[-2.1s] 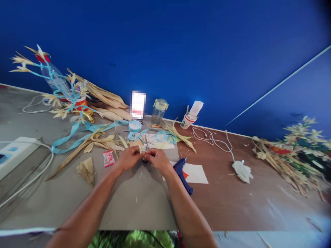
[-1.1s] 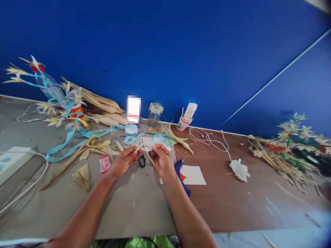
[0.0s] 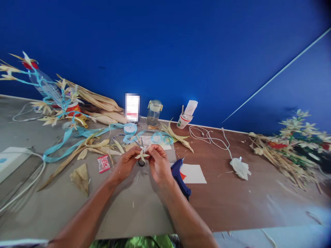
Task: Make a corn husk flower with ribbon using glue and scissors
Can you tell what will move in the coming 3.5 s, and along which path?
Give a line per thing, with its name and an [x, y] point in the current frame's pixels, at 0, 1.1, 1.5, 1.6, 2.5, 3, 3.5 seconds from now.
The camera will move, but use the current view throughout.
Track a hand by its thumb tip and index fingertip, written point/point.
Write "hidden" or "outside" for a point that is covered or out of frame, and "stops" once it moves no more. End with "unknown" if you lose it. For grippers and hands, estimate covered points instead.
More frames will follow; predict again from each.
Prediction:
right hand: [150, 148]/[150, 150] [146, 151]/[145, 152] [146, 152]/[145, 152] [146, 152]/[145, 152] [149, 155]/[151, 146] [145, 160]/[144, 148] [148, 155]/[146, 146]

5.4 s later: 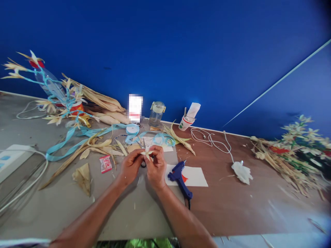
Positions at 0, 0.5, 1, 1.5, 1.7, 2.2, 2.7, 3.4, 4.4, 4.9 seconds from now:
left hand: [145, 156]/[148, 154] [145, 155]/[144, 149] [141, 152]/[140, 150] [145, 155]/[145, 155] stops
right hand: [146, 155]/[146, 155] [147, 154]/[145, 154] [148, 152]/[147, 150] [149, 151]/[150, 154] [149, 153]/[150, 154] [149, 154]/[151, 154] [154, 150]/[153, 153] [150, 153]/[151, 155] [151, 154]/[152, 156] [159, 149]/[160, 153]

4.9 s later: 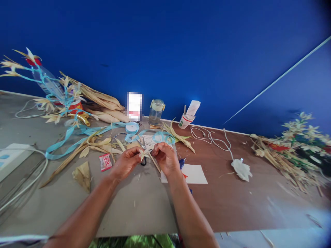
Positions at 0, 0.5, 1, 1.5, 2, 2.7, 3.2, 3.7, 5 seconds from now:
small corn husk flower: [145, 154] [143, 152] [143, 152] [141, 150] [139, 148] [139, 147] [139, 147] [141, 149] [131, 146]
thin wooden stick: [155, 163] [154, 163] [154, 163] [152, 158] [149, 153] [152, 158] [149, 151] hidden [153, 164]
left hand: [144, 155]/[143, 155] [144, 152]/[142, 152] [142, 151]/[141, 152] [140, 150]/[139, 149] [136, 147]/[135, 146] [138, 148]/[137, 147] [137, 147]/[136, 145] [140, 150]/[140, 148] [132, 145]/[131, 145]
right hand: [158, 147]/[160, 151] [151, 148]/[151, 150] [149, 151]/[149, 151] [146, 152]/[146, 151] [150, 149]/[149, 149] [147, 155]/[140, 150] [150, 151]/[146, 147] [144, 153]/[143, 149] [152, 147]/[152, 145]

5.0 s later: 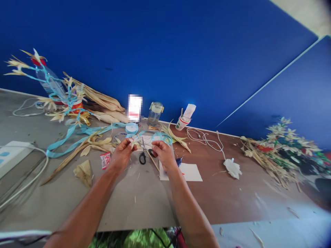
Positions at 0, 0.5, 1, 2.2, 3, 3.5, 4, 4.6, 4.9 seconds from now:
black-handled scissors: [145, 150] [144, 150] [145, 151] [140, 158] [155, 156] [154, 158] [154, 159] [153, 159] [153, 156]
right hand: [153, 146]/[152, 145] [144, 157]/[149, 150] [147, 156]/[148, 152] [141, 160]/[137, 155] [159, 160]/[151, 163] [158, 161]/[150, 165] [156, 162]/[150, 166] [154, 165]/[150, 166] [149, 160]/[148, 157]

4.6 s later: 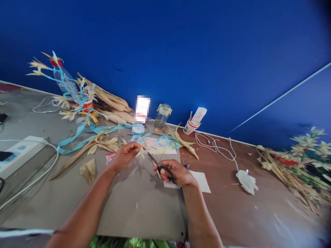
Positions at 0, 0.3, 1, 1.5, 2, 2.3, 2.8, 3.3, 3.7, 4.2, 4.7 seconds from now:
black-handled scissors: [158, 165] [158, 160] [160, 169] [161, 169] [161, 169] [162, 168] [162, 170] stops
right hand: [158, 171]/[155, 171] [154, 165]/[153, 161] [165, 174]/[155, 175] [165, 174]/[156, 176] [164, 176]/[156, 176] [166, 173]/[158, 175] [165, 177]/[158, 178] stops

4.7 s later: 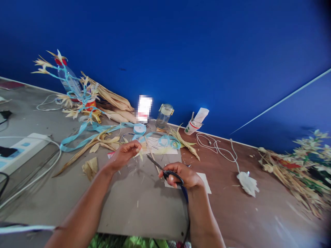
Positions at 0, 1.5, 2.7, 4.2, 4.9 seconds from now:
small corn husk flower: [141, 152] [140, 146] [147, 148] [146, 148] [144, 146]
black-handled scissors: [163, 170] [151, 151] [155, 153] stops
left hand: [140, 148]/[139, 153] [139, 145]/[138, 144] [147, 150]/[146, 149] [146, 149]/[144, 147] [144, 147]/[142, 147]
right hand: [168, 178]/[160, 178] [151, 155]/[153, 152] [150, 145]/[150, 148] [157, 145]/[156, 150] [151, 150]/[150, 148]

